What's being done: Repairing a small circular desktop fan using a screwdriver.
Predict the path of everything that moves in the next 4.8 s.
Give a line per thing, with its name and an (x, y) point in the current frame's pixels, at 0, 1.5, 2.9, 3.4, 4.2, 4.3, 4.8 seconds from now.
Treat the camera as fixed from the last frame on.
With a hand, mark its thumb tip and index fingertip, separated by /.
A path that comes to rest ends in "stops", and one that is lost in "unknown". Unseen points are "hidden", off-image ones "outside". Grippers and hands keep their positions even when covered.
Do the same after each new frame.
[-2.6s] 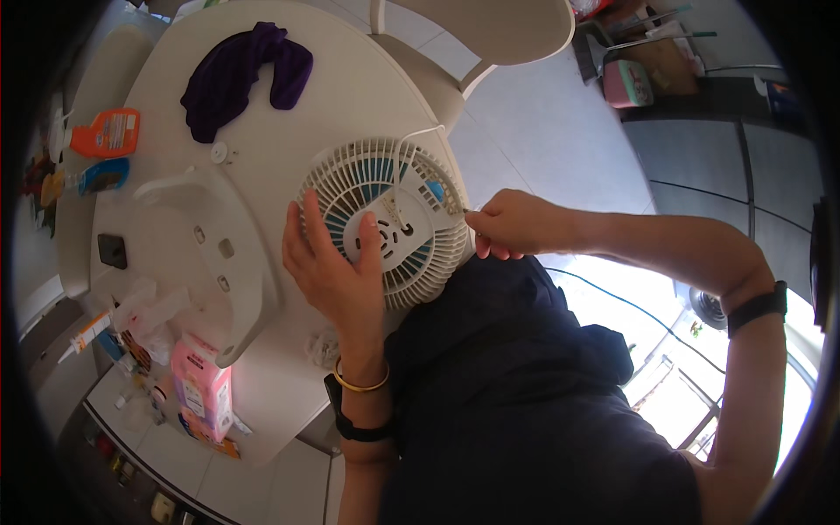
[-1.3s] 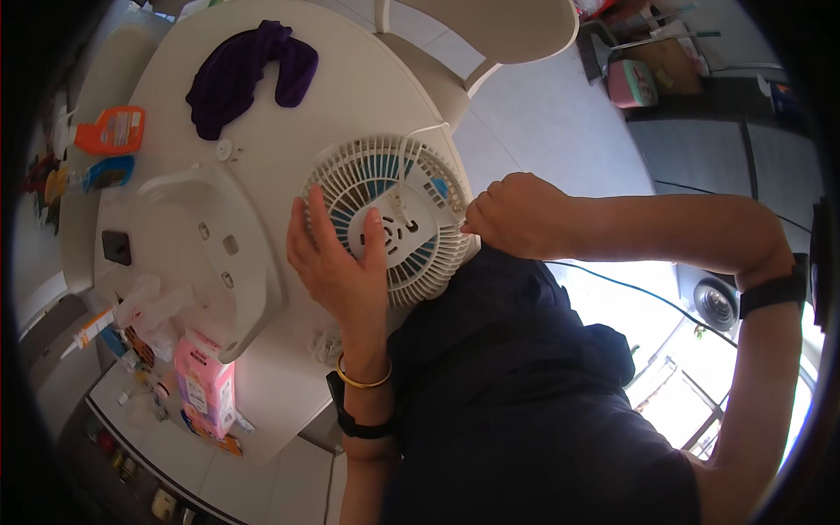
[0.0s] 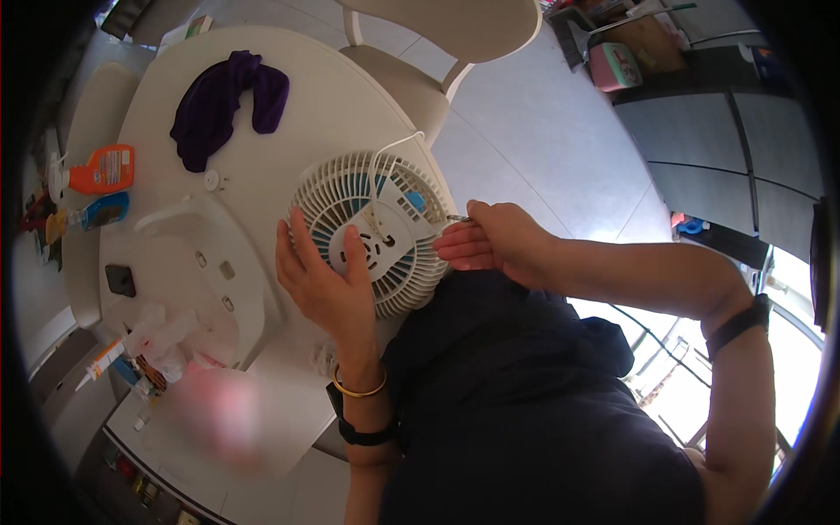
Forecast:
small white circular fan: (371, 235) (343, 248) stops
small metal screwdriver: (462, 218) (410, 162) (431, 185) (482, 267) (468, 297) (467, 301) (465, 316)
tiny metal screw: hidden hidden hidden (399, 312) (436, 306) (437, 308) (442, 316)
left hand: (344, 231)/(295, 212) (235, 196)/(231, 199) (218, 203)/(215, 203) (379, 325)/(380, 310) (426, 315)/(431, 295) (429, 314)/(433, 294) (430, 321)/(439, 304)
right hand: (469, 206)/(447, 237) (410, 137)/(416, 178) (453, 186)/(452, 194) (508, 259)/(488, 256) (505, 296)/(482, 286) (507, 300)/(483, 288) (502, 317)/(474, 306)

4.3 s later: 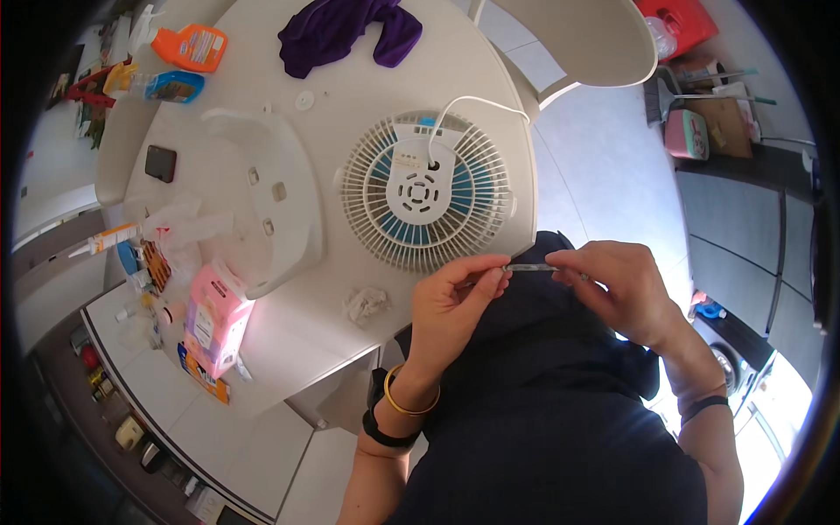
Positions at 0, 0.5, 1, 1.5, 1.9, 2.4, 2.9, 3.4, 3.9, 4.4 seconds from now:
small metal screwdriver: (538, 268) (535, 280) (556, 293) (578, 316) (558, 296) (577, 243) (533, 183) (520, 184) hidden hidden
tiny metal screw: (504, 269) (506, 280) (526, 288) (529, 290) (532, 292) (532, 235) (511, 179) hidden hidden hidden
left hand: (496, 272)/(504, 256) (495, 280)/(505, 268) (509, 287)/(517, 281) (524, 290)/(533, 293) (523, 288)/(526, 292) (517, 270)/(519, 270) (439, 238)/(412, 212) (445, 231)/(412, 201) (448, 229)/(415, 195) (504, 164)/(493, 159)
right hand: (572, 280)/(558, 259) (565, 293)/(550, 270) (553, 306)/(533, 278) (559, 316)/(540, 298) (557, 305)/(535, 280) (557, 252)/(542, 232) (525, 181)/(519, 175) (515, 176)/(519, 169) (510, 183)/(537, 197) (510, 181)/(526, 201)

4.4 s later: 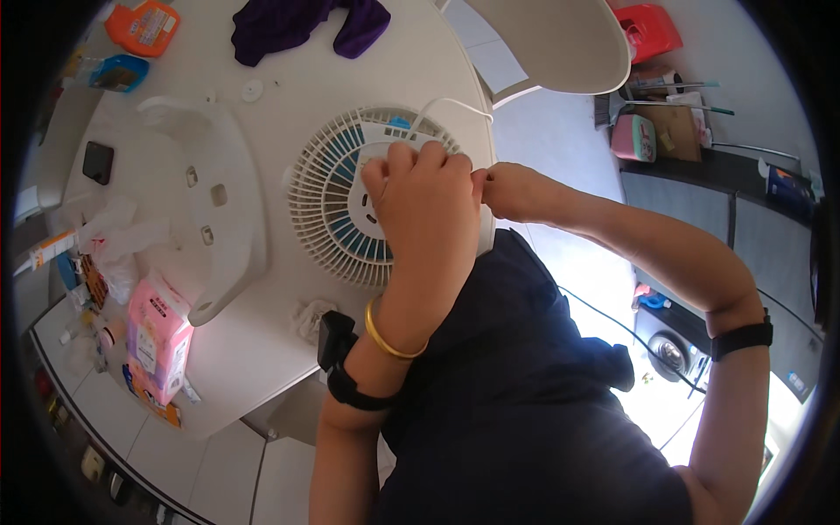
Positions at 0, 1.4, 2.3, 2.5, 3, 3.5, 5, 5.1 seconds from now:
right hand: (474, 187)/(488, 207) (491, 189)/(489, 175) (484, 192)/(480, 195) (488, 203)/(471, 197) (480, 184)/(486, 188) (486, 199)/(505, 190) (484, 183)/(478, 180) (485, 188)/(482, 178)

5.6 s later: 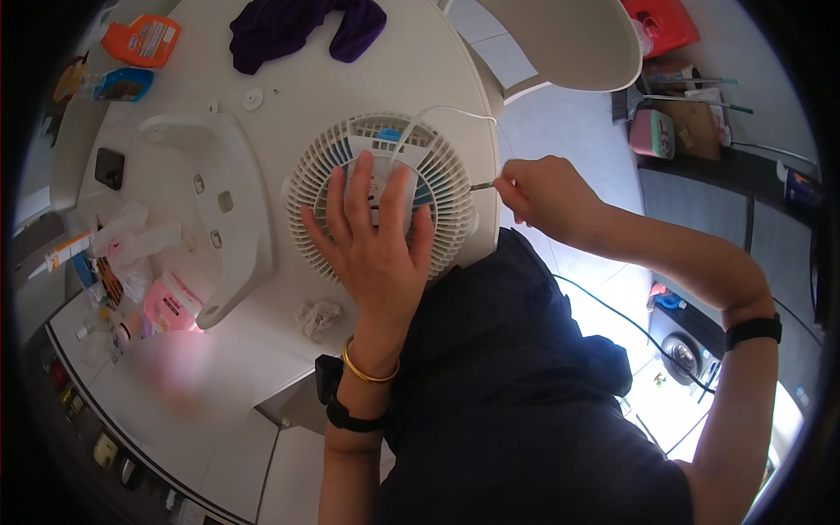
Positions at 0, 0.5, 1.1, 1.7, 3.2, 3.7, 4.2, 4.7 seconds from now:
small metal screwdriver: (486, 185) (484, 202) (478, 176) (479, 197) hidden (483, 195) (490, 208) (472, 195)
right hand: (500, 187)/(502, 184) (486, 221)/(484, 203) (467, 191)/(478, 174) (483, 188)/(490, 189) (470, 187)/(488, 233) (502, 211)/(514, 208) (495, 225)/(478, 202) (487, 212)/(477, 189)

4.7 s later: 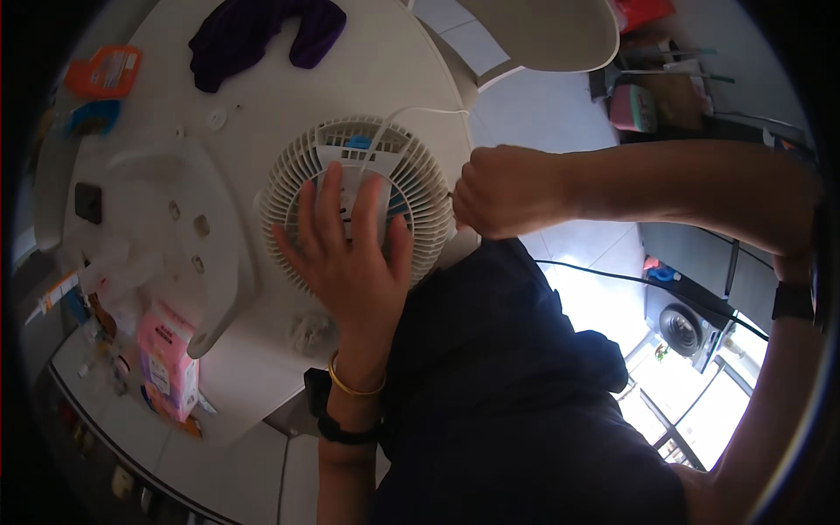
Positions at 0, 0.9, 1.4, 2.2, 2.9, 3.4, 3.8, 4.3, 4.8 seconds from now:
small metal screwdriver: (451, 196) (462, 198) (468, 199) hidden hidden (472, 191) (481, 183) (460, 196) (451, 199)
right hand: (469, 212)/(456, 189) (476, 205)/(485, 195) (474, 223)/(503, 203) (456, 196)/(490, 209) (447, 187)/(494, 216) (494, 177)/(470, 201) (460, 191)/(477, 183) (475, 201)/(491, 186) (463, 210)/(483, 192)

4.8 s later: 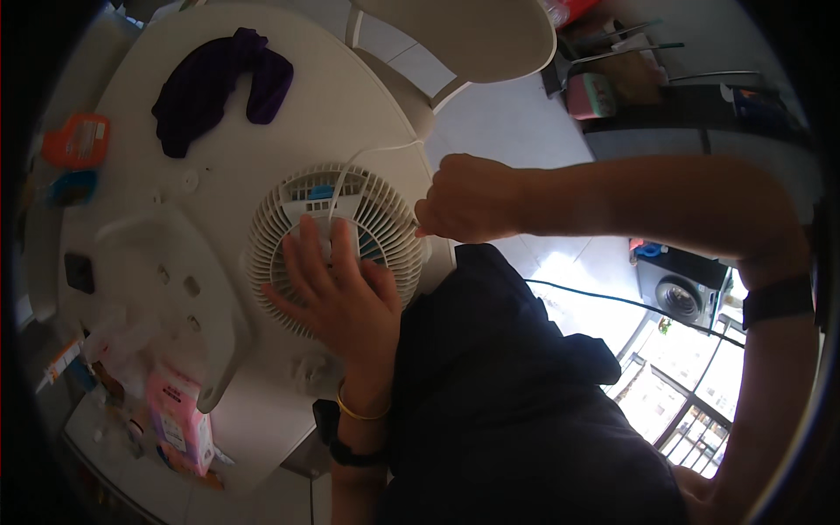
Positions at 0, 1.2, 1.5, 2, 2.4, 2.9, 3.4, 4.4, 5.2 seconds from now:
small white circular fan: (336, 252) (338, 244) (336, 246) (333, 251) (336, 253) (336, 245) (330, 253) (347, 257) (367, 246)
small metal screwdriver: (416, 227) (422, 214) (422, 214) (421, 214) (423, 212) hidden hidden (456, 254) (462, 250)
left hand: (360, 263)/(338, 221) (365, 260)/(344, 214) (361, 263)/(342, 218) (363, 260)/(344, 220) (365, 258)/(345, 217) (368, 259)/(348, 216) (371, 257)/(348, 217) (368, 271)/(304, 225) (403, 263)/(326, 225)
right hand: (429, 235)/(446, 214) (451, 220)/(452, 212) (442, 219)/(441, 212) (438, 228)/(456, 208) (437, 224)/(457, 209) (435, 227)/(456, 232) (417, 219)/(446, 239) (473, 266)/(464, 255) (494, 260)/(487, 254)

